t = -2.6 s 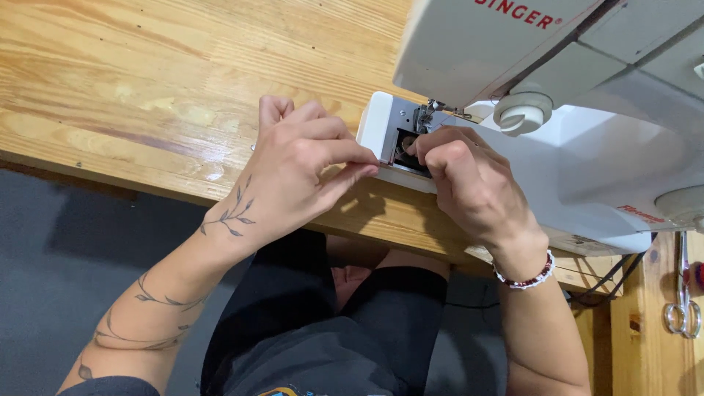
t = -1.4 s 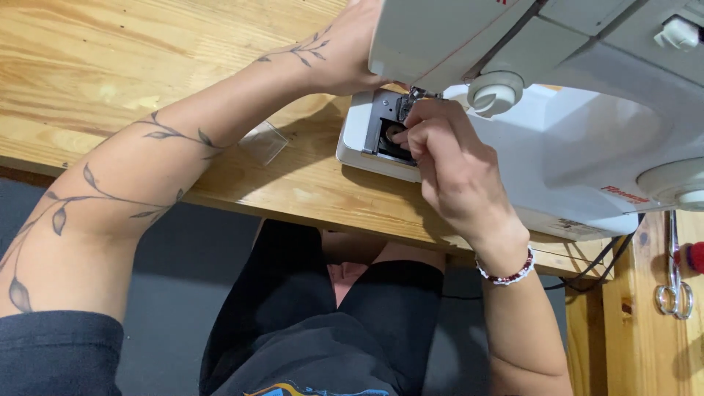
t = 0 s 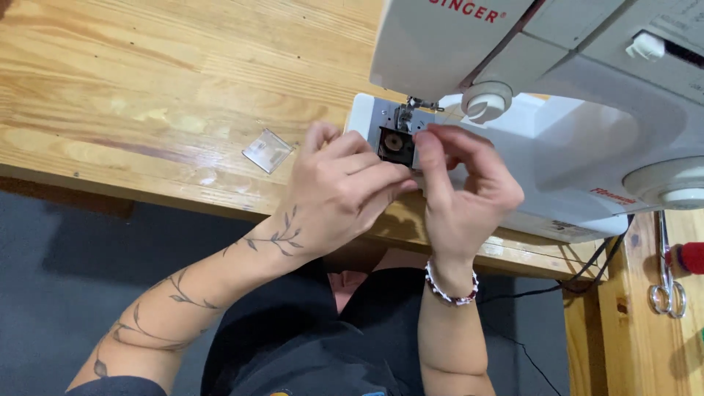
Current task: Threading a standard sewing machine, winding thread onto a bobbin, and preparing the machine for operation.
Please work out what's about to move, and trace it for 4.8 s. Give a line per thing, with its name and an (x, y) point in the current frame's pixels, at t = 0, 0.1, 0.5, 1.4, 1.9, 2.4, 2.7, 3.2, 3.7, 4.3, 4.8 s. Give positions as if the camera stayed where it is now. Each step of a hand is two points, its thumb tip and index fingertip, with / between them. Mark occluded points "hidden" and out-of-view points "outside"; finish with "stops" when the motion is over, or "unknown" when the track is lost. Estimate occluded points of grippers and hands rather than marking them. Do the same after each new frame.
red needle thread: (418, 160) (417, 153) (384, 138) (398, 145) (366, 162) (393, 182) (399, 217) (442, 240) (428, 228) (384, 201) (389, 196)
left hand: (414, 178)/(406, 176) (407, 177)/(399, 172) (368, 160)/(366, 164) (383, 157)/(379, 160) (342, 186)/(345, 188) (378, 226)/(384, 222) (374, 226)/(369, 199) (439, 249)/(438, 233) (323, 252)/(420, 137) (341, 179)/(342, 173) (369, 203)/(391, 187)
right hand: (428, 133)/(432, 131) (438, 123)/(442, 121) (406, 105)/(411, 112) (411, 112)/(458, 108) (432, 142)/(457, 145) (364, 258)/(384, 245) (398, 255)/(397, 256) (457, 242)/(454, 244) (431, 236)/(440, 235) (368, 218)/(380, 212) (377, 208)/(380, 208)

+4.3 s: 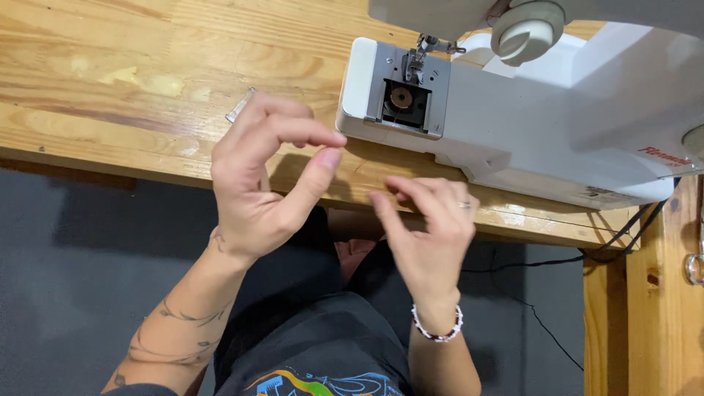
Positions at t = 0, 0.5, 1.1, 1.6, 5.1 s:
red needle thread: (391, 171) (396, 165) (412, 204) (399, 231) (420, 227)
left hand: (336, 148)/(337, 140) (371, 176)/(397, 156) (396, 200)/(398, 194) (382, 223)/(385, 224) (408, 225)/(412, 226)
right hand: (372, 190)/(385, 183) (382, 178)/(385, 179) (432, 207)/(428, 208) (462, 308)/(471, 292) outside

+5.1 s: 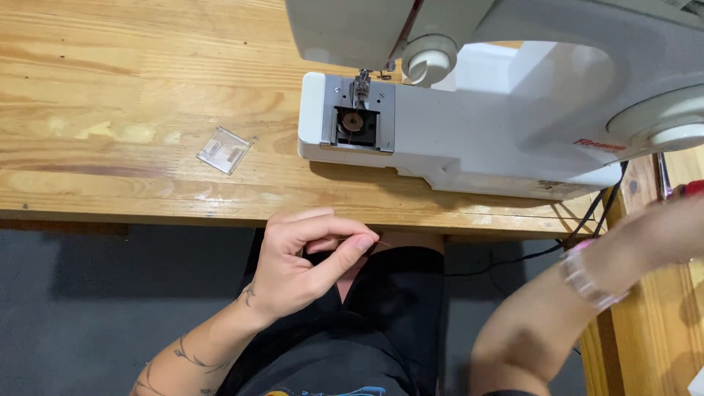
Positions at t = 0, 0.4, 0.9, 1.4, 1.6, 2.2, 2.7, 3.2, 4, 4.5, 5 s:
silver metal scissors: (664, 180) (664, 180) (664, 180) (693, 242) (618, 303) (463, 273) (656, 226) (642, 225) stops
red needle thread: (380, 239) (429, 248) (482, 250) (475, 236) (476, 237) (457, 225) (409, 224) (364, 223) (325, 223) (309, 226) (382, 114)
left hand: (369, 238)/(373, 239) (430, 253)/(432, 249) (472, 244)/(474, 250) (464, 231)/(459, 236) (463, 232)/(460, 242) (447, 225)/(447, 233) (402, 218)/(409, 228) (360, 222)/(375, 222) (301, 217)/(324, 218) (293, 214)/(306, 213) (285, 172)/(287, 151)
right hand: outside (427, 257)/(439, 247) (666, 230)/(634, 226) (655, 283)/(677, 285) (583, 306)/(569, 300) (428, 330)/(444, 306) (638, 253)/(650, 267) (457, 271)/(489, 239) (327, 226)/(329, 222) (307, 228)/(309, 218) (388, 113)/(391, 112)

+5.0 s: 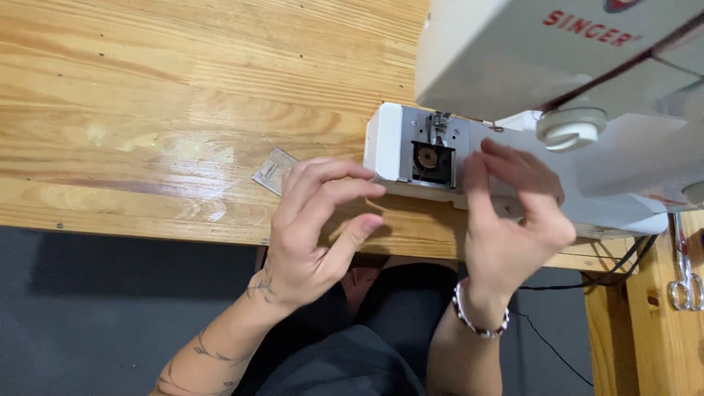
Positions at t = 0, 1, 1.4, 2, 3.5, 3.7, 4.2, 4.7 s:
red needle thread: (469, 154) (447, 126) (446, 126) (448, 125) (449, 124) (447, 124) (446, 121) (438, 116)
left hand: (381, 215)/(379, 191) (372, 205)/(367, 197) (371, 206)/(365, 198) (373, 207)/(367, 198) (371, 209)/(365, 205) (370, 211)/(364, 205) (380, 196)/(375, 183) (435, 121)/(424, 109)
right hand: (473, 153)/(481, 154) (453, 135)/(451, 138) (454, 137)/(450, 140) (450, 134)/(451, 137) (450, 134)/(455, 132) (448, 131)/(455, 131) (441, 135)/(446, 129) (444, 156)/(448, 128)

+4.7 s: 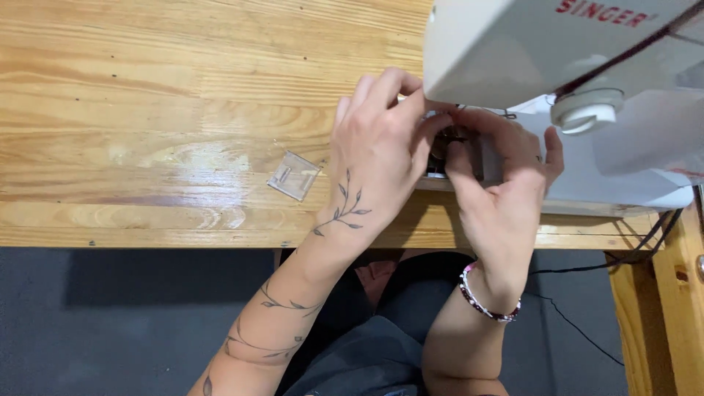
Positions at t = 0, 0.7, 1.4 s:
red needle thread: (445, 110) (382, 87) (430, 164)
left hand: (443, 115)/(431, 104) (288, 55)/(302, 58) (414, 185)/(404, 182)
right hand: (455, 149)/(456, 121) (494, 140)/(468, 124) (460, 151)/(445, 130)

